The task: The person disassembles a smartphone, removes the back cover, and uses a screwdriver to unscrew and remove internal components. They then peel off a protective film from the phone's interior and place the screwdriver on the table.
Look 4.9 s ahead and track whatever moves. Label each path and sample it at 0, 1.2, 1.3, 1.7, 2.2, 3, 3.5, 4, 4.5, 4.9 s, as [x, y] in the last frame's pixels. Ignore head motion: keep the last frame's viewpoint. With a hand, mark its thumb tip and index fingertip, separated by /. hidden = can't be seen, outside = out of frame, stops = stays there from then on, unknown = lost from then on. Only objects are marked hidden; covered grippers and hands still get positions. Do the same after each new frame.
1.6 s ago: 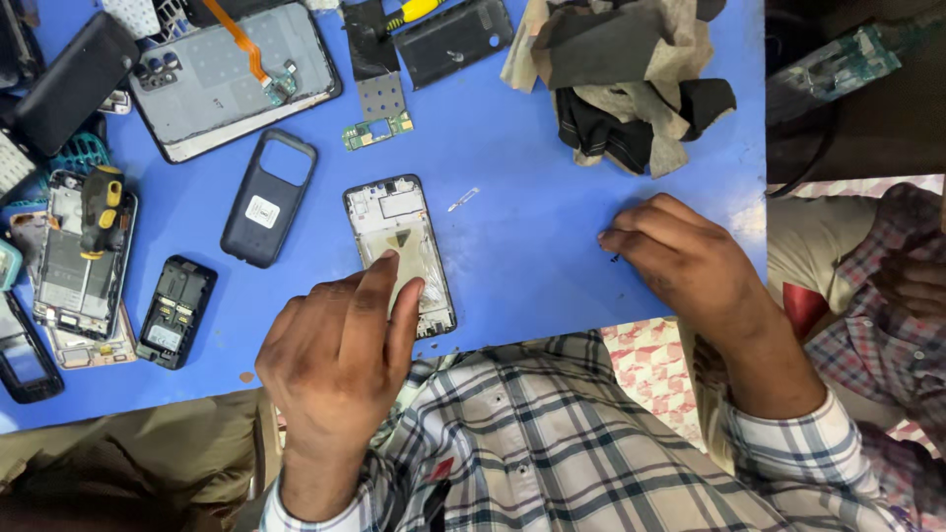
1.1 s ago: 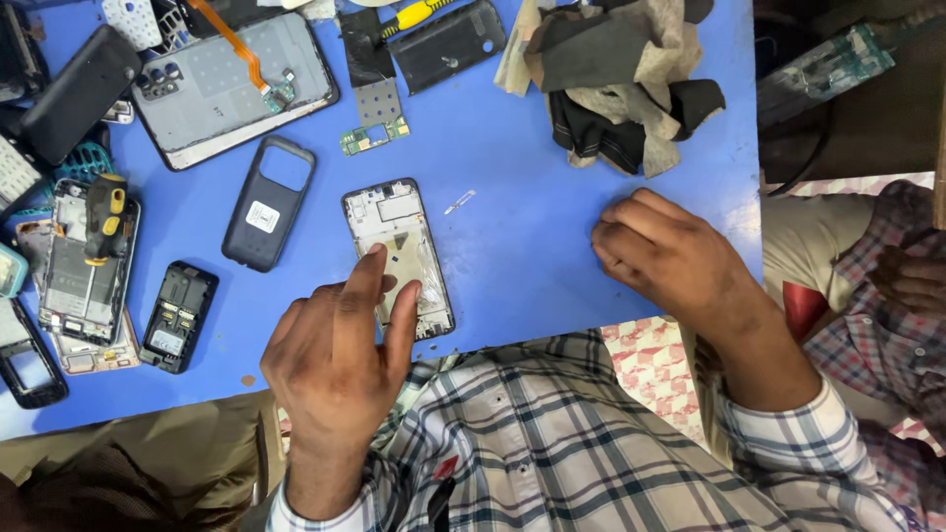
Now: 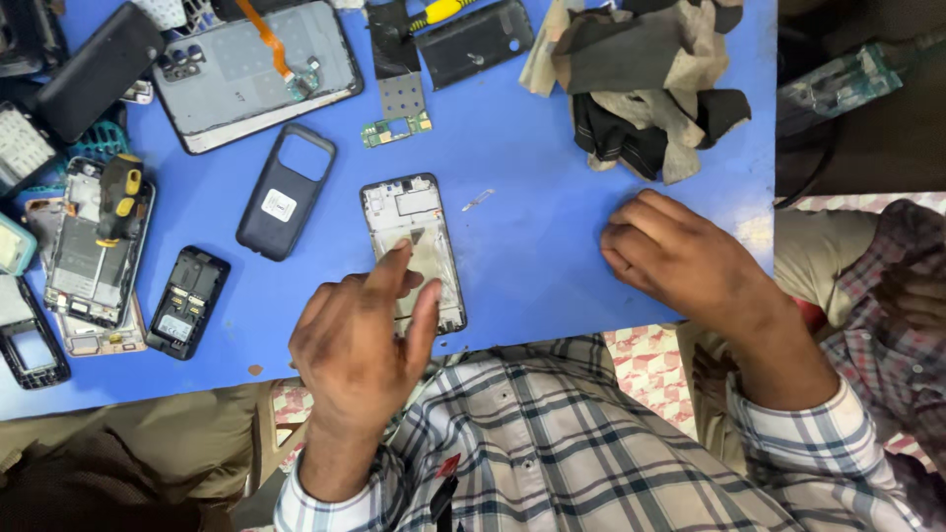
left hand: [437, 277]/[400, 244] [359, 240]/[337, 217] [358, 240]/[336, 218] [360, 244]/[342, 222] [350, 238]/[330, 223] [358, 242]/[343, 225] [361, 243]/[344, 226] [357, 243]/[333, 227] [349, 242]/[310, 222] [358, 247]/[314, 223]
right hand: [606, 263]/[614, 248] [505, 52]/[503, 57] [511, 47]/[505, 59] [522, 61]/[509, 60] [638, 234]/[638, 213] [634, 266]/[644, 248] [637, 277]/[639, 261] [629, 269]/[643, 261] [676, 243]/[691, 237] [595, 193]/[610, 179]

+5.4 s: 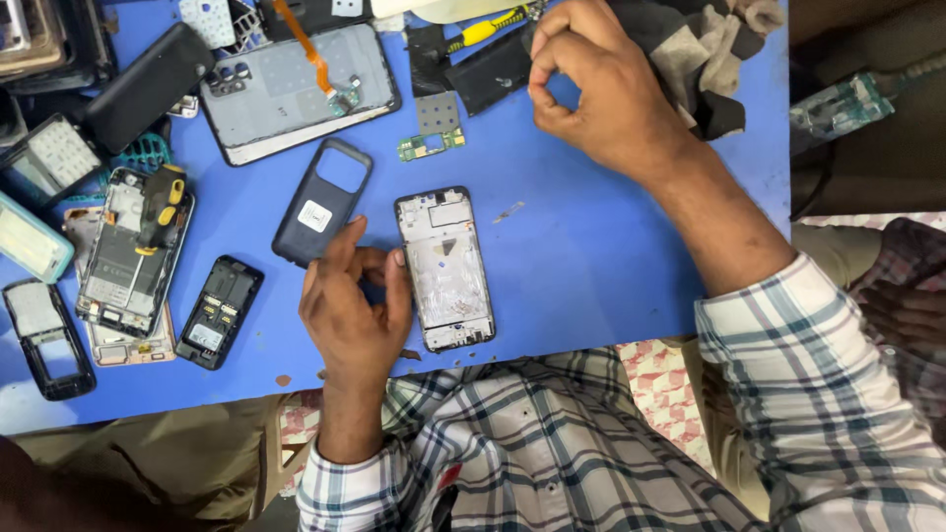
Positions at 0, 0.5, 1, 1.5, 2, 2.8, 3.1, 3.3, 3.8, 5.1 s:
left hand: [393, 251]/[358, 220] [399, 254]/[352, 221] [397, 254]/[351, 222] [396, 255]/[353, 224] [397, 253]/[354, 223] [400, 255]/[363, 227] [399, 256]/[361, 227] [398, 257]/[361, 229] [401, 259]/[371, 233] [471, 359]/[439, 312]
right hand: [535, 95]/[552, 86] [529, 86]/[531, 76] [520, 74]/[526, 74] [541, 66]/[521, 61] [556, 77]/[511, 72] [553, 83]/[511, 76] [558, 80]/[518, 70] [555, 81]/[517, 73] [537, 100]/[521, 84] [566, 347]/[576, 334]

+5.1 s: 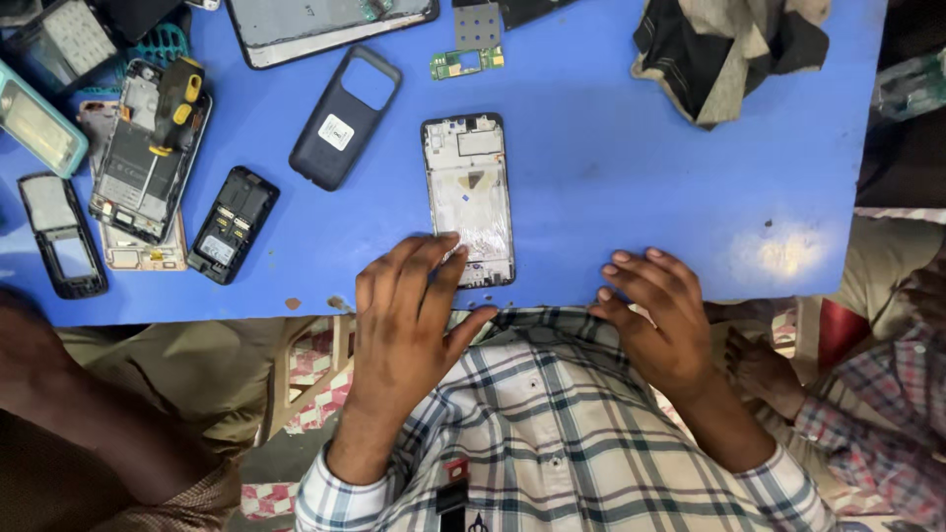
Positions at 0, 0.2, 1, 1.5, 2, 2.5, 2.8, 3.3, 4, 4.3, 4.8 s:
opened smartphone chassis with silver interior: [469, 201] [469, 216] [557, 233] [562, 212] [573, 207] stops
left hand: [491, 309]/[462, 257] [485, 320]/[463, 274] [578, 333]/[562, 290] [575, 311]/[576, 241] [572, 308]/[566, 250] stops
right hand: [591, 308]/[604, 295] [621, 288]/[615, 298] [665, 264]/[656, 259] [640, 256]/[620, 246] [633, 240]/[607, 234] [628, 239]/[606, 228] [621, 239]/[600, 227] [624, 239]/[602, 230] [631, 243]/[605, 231] [624, 239]/[600, 230] [635, 242]/[600, 231]

